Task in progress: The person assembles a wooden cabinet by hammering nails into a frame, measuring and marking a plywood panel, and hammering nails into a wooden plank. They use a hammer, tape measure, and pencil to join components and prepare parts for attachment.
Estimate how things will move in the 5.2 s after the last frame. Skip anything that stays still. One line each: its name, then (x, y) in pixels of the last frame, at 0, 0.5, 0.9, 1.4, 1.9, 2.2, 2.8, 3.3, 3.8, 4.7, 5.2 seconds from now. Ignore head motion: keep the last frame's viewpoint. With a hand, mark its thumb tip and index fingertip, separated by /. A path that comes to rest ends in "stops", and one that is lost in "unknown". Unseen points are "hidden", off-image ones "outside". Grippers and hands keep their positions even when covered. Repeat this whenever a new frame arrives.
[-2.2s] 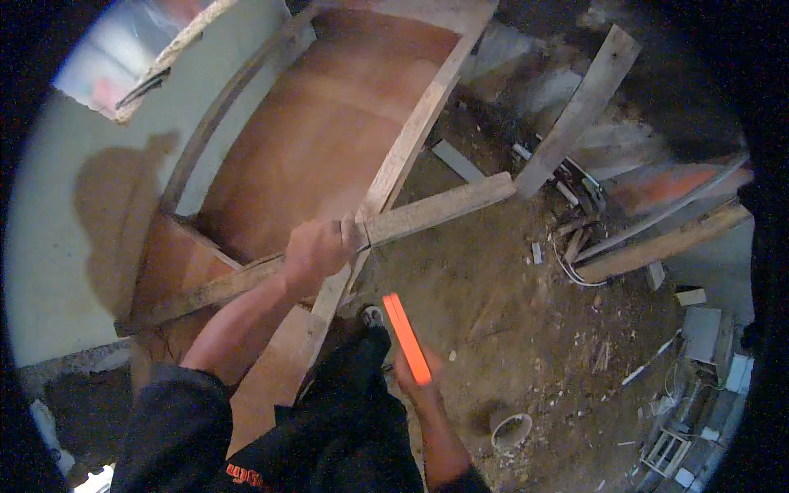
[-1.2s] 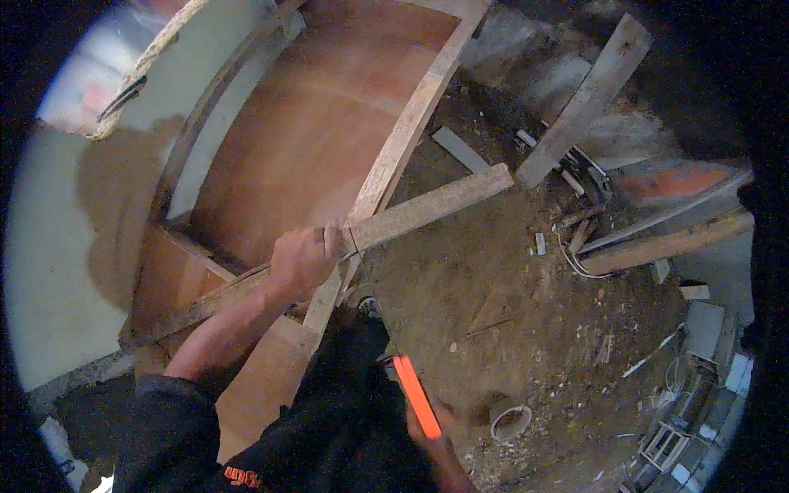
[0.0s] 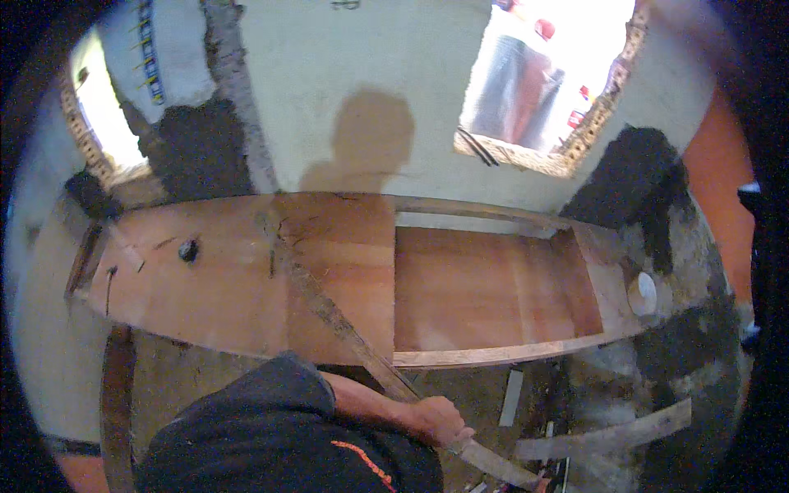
long square wooden beam: (361, 350) (324, 406) (271, 449) (306, 434) (223, 430) (183, 431) (123, 438) (75, 380) (61, 333) (85, 309) (78, 298)
hand saw with orange handle: hidden hidden (542, 449) (333, 329) (290, 306) (295, 313) hidden hidden hidden hidden hidden
left hand: (459, 442)/(448, 435) (474, 469)/(446, 470) (422, 459)/(405, 457) (291, 423)/(297, 435) (213, 427)/(216, 430) (188, 427)/(174, 427) (109, 449)/(109, 445) (77, 373)/(75, 382) (61, 327)/(59, 336) (87, 307)/(83, 308) (80, 301)/(75, 298)
right hand: (511, 441)/(521, 440) (498, 420)/(509, 419) (503, 416)/(514, 415) (360, 384)/(360, 364) (313, 322)/(311, 308) (326, 258)/(330, 244) (231, 260)/(234, 254) (129, 289)/(136, 280) (99, 272)/(101, 264) (94, 278)/(95, 273) (88, 277)/(90, 274)

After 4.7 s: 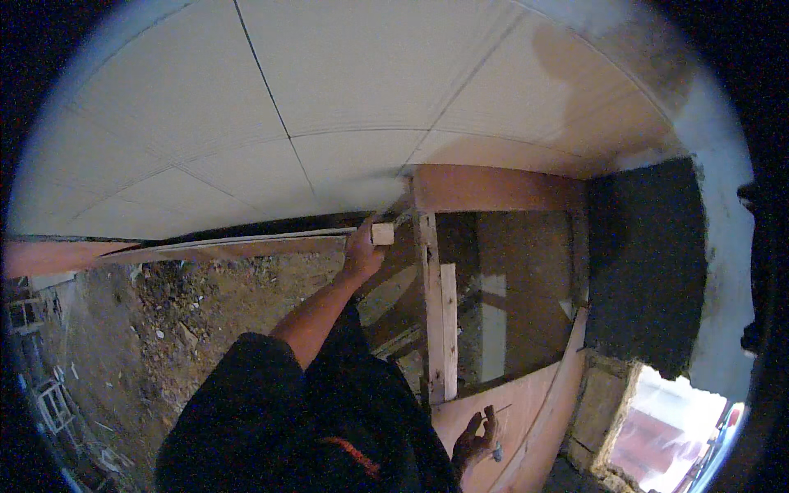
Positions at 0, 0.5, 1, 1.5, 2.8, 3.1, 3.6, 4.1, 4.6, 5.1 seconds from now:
long square wooden beam: (382, 235) (400, 221) (396, 208) (401, 213) (415, 216) (420, 217) (425, 214) (416, 204) (422, 214) (421, 217)
claw hammer with wooden handle: (496, 455) (496, 455) (496, 455) (481, 461) (428, 246) (414, 241) (470, 246) (456, 221) (437, 234) (475, 300)
metal nail: (503, 408) (502, 390) (506, 426) hidden hidden hidden hidden hidden hidden hidden
left hand: (388, 244)/(378, 220) (396, 236)/(395, 202) (401, 218)/(393, 198) (406, 223)/(399, 204) (411, 227)/(407, 204) (413, 228)/(410, 207) (414, 232)/(410, 210) (412, 218)/(404, 192) (420, 212)/(419, 193) (422, 223)/(418, 201)
right hand: (479, 417)/(489, 409) (480, 399)/(487, 393) (483, 431)/(494, 425) (469, 466)/(471, 471) (428, 261)/(412, 262) (406, 261)/(405, 271) (433, 274)/(444, 267) (452, 233)/(446, 245) (425, 256)/(433, 259) (471, 316)/(458, 326)

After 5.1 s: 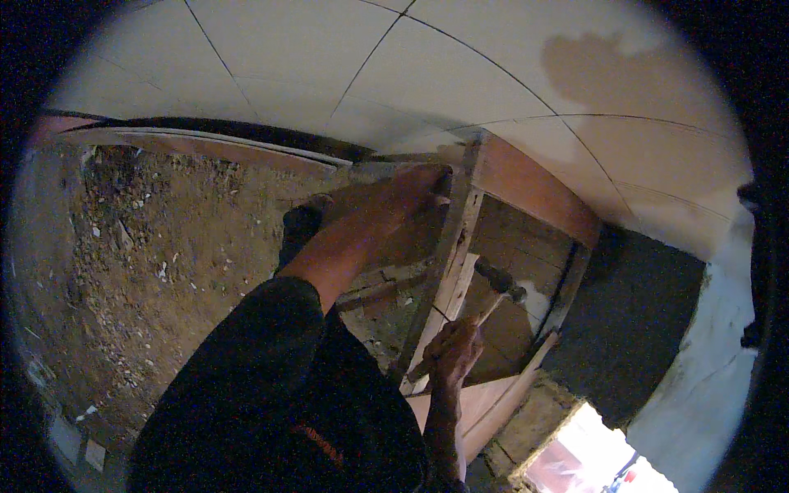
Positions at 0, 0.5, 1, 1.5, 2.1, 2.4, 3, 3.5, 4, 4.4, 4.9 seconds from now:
claw hammer with wooden handle: (486, 311) (478, 312) (471, 315) (442, 325) (435, 326) (450, 316) (470, 327) (484, 332) (478, 319) (489, 238) (481, 224)
metal nail: hidden hidden hidden hidden hidden hidden hidden (473, 172) (457, 178) (458, 181) (460, 184)
left hand: (443, 198)/(447, 172) (440, 193)/(442, 167) (447, 196)/(444, 169) (424, 195)/(423, 168) (436, 196)/(432, 167) (394, 216)/(394, 190) (396, 299)/(396, 289) (476, 173)/(453, 168) (454, 180)/(440, 166) (452, 199)/(461, 183) (448, 193)/(457, 173)
right hand: (471, 322)/(453, 328) (471, 318)/(448, 326) (460, 316)/(442, 323) (435, 323)/(421, 320) (419, 326)/(412, 325) (432, 323)/(423, 319) (451, 343)/(442, 341) (470, 340)/(457, 350) (468, 333)/(452, 336) (477, 265)/(488, 248) (471, 259)/(476, 248)

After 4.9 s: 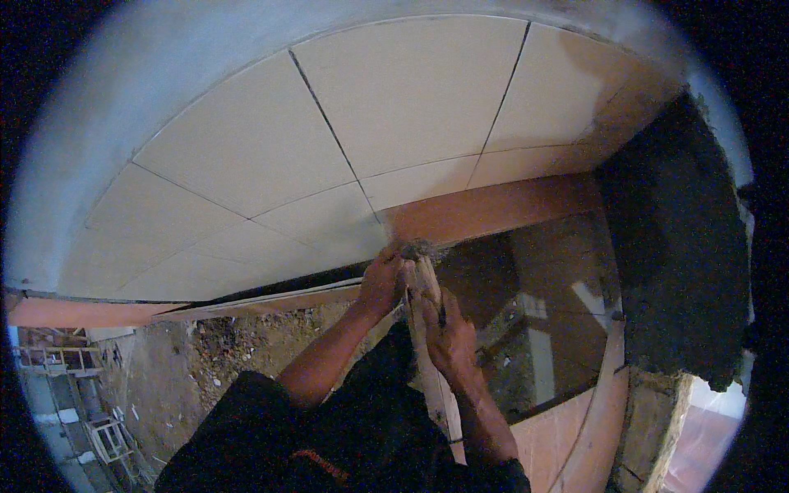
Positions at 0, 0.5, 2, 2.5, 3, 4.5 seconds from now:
claw hammer with wooden handle: (428, 281) (478, 319) (461, 271) (531, 342) (494, 345) (453, 301)
left hand: (405, 271)/(405, 251) (426, 288)/(410, 257) (402, 283)/(410, 270) (407, 298)/(416, 290) (414, 288)/(420, 274) (429, 305)/(430, 298)
right hand: (429, 312)/(441, 300) (452, 339)/(463, 322) (448, 299)/(460, 284) (460, 333)/(467, 317) (454, 328)/(465, 303) (460, 318)/(467, 318)

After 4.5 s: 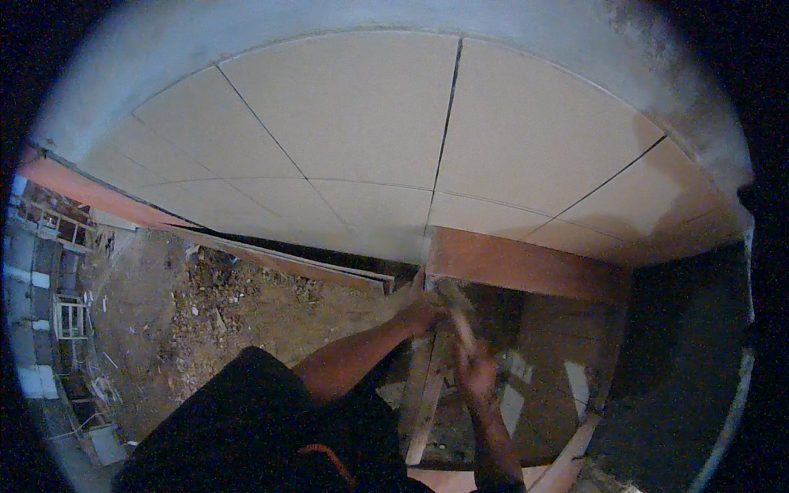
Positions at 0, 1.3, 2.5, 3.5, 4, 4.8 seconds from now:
claw hammer with wooden handle: (462, 327) (454, 315) (470, 355) (406, 386) (320, 457) (304, 480)
left hand: (434, 321)/(437, 314) (443, 302)/(428, 264) (428, 255)/(419, 239) (414, 247)/(400, 242) (421, 393)/(424, 386) outside/(446, 492)
right hand: (463, 344)/(467, 348) (449, 337)/(460, 340) (446, 359)/(446, 360) (379, 385)/(386, 389) (321, 450)/(310, 445) (316, 476)/(310, 478)

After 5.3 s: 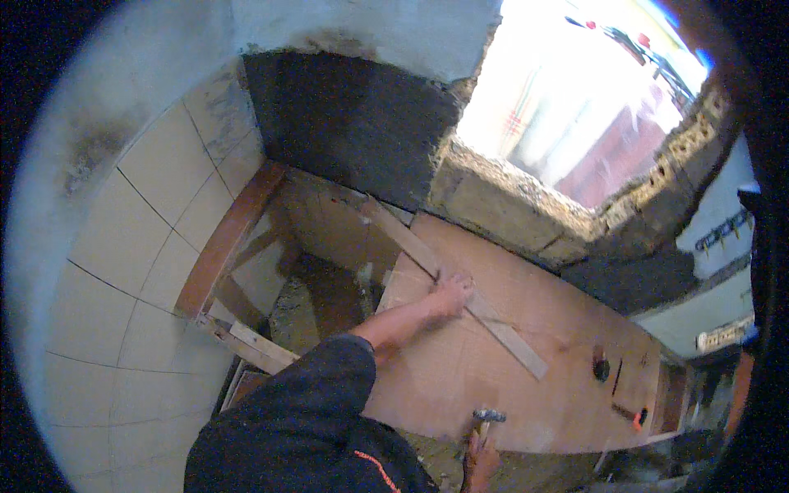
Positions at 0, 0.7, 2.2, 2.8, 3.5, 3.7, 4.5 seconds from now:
claw hammer with wooden handle: (482, 434) (475, 419) hidden hidden (487, 419) stops
thin plywood strip: (456, 287) (570, 274) (408, 215) (411, 220) (398, 227) (415, 249) (485, 289)
left hand: (460, 308)/(470, 291) (558, 297)/(549, 272) (419, 360)/(410, 332) (416, 364)/(408, 337) (408, 369)/(396, 341) (405, 371)/(394, 342) (404, 364)/(401, 334)
right hand: (474, 434)/(483, 439) (492, 390)/(503, 385) (478, 257)/(482, 234) (463, 240)/(463, 229) (441, 250)/(447, 231) (459, 278)/(464, 260) (512, 422)/(529, 422)

